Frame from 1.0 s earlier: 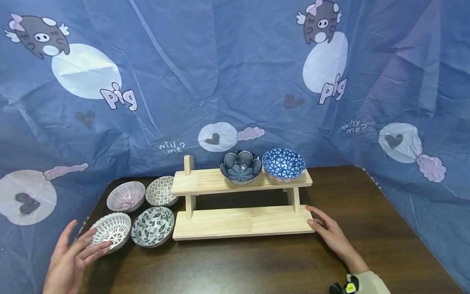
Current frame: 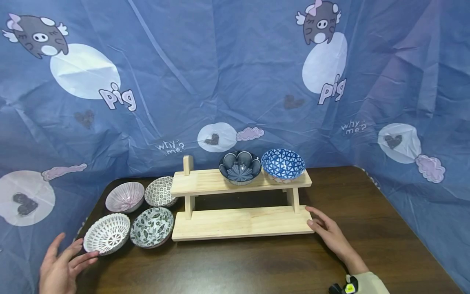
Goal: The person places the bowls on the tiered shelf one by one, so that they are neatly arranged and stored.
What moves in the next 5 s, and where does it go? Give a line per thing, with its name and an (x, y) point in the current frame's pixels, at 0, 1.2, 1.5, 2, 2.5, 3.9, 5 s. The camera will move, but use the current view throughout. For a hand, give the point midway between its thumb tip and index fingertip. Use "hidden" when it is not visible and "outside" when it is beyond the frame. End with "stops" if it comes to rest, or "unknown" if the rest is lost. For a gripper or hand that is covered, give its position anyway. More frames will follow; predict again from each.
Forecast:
white bowl with gray radial pattern: (107, 234) (107, 234) (107, 234) (106, 234) (99, 234) (123, 210) (157, 188)
left hand: (75, 233) (95, 232) (95, 233) (94, 233) (88, 234) (110, 210) (144, 186)

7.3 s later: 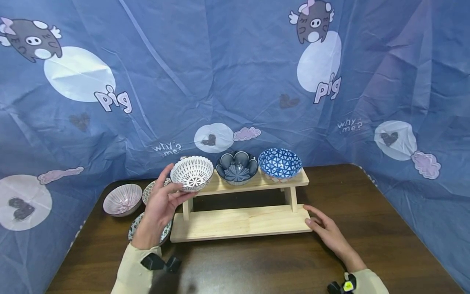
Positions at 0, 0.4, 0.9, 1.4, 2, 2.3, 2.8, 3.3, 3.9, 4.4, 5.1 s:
left hand: (177, 173) (176, 172) (165, 174) (149, 181) (130, 200) (118, 209) (113, 220) (123, 227) (133, 227) (137, 225) (138, 227)

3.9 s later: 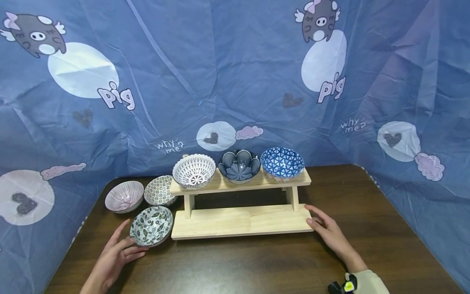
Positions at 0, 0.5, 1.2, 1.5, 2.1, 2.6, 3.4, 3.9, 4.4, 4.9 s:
green leaf-patterned bowl: (151, 226) (151, 226) (152, 227) (149, 227) (142, 225) (150, 225) (176, 225) (195, 224) (215, 221) (235, 220)
left hand: (135, 224) (139, 222) (140, 224) (138, 224) (130, 223) (136, 222) (161, 218) (178, 217) (196, 213) (215, 211)

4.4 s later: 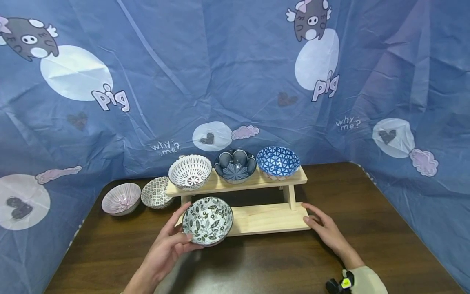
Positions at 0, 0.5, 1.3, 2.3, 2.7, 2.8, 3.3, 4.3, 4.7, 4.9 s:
green leaf-patterned bowl: (208, 221) (228, 220) (254, 217) (279, 215) (284, 213) stops
left hand: (192, 214) (211, 211) (236, 209) (260, 208) (265, 207) (266, 207) (267, 206) (265, 204) (260, 206) (255, 208)

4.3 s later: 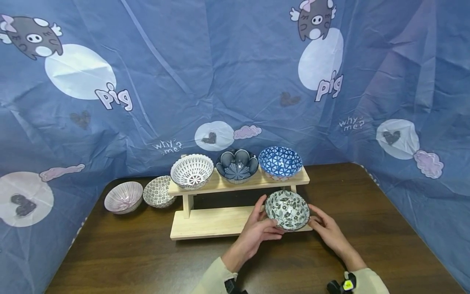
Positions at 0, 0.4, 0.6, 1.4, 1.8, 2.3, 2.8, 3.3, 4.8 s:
left hand: (267, 205) (262, 206) (257, 208) (226, 214) (210, 216) (193, 218) (167, 220) (136, 217) (117, 204)

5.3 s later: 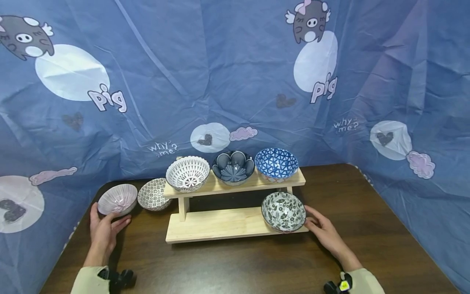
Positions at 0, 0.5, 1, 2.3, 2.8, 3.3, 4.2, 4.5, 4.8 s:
pink striped bowl: (117, 200) (118, 200) (117, 202) (116, 217) (126, 221) (143, 224) (185, 226) (201, 223) (215, 223)
left hand: (110, 203) (111, 202) (110, 204) (106, 218) (115, 221) (131, 223) (171, 221) (186, 218) (200, 218)

